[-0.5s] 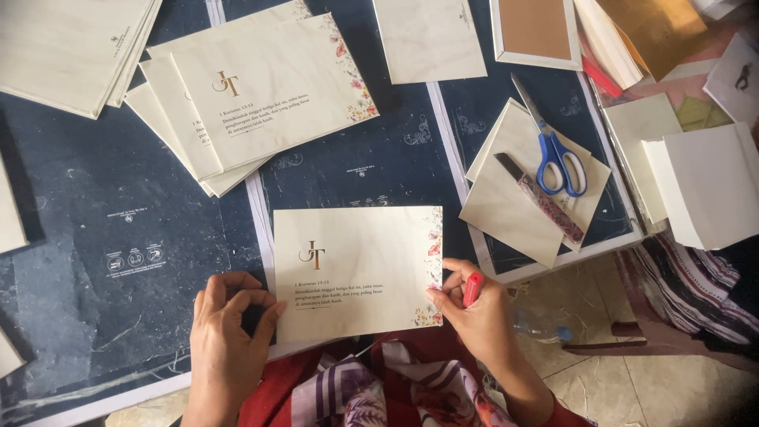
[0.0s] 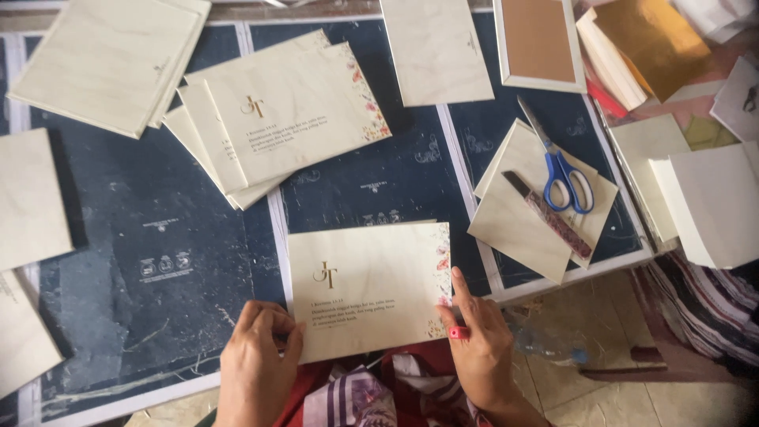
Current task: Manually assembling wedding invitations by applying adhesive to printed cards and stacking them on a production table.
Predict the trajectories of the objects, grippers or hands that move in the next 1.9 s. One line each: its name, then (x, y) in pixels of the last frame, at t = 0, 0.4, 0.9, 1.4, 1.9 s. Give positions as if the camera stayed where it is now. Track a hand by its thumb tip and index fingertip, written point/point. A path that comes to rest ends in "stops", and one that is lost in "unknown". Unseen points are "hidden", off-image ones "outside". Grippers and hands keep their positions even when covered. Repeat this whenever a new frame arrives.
small red stick tool: (458, 332) (477, 257) (433, 231) (410, 216) (448, 256)
left hand: (298, 330)/(289, 334) (316, 341)/(301, 302) (328, 351)/(311, 307) (330, 350)/(306, 311) (330, 350)/(312, 320)
right hand: (435, 309)/(455, 275) (469, 272)/(481, 243) (435, 256)/(429, 219) (412, 242)/(400, 207) (457, 277)/(451, 251)

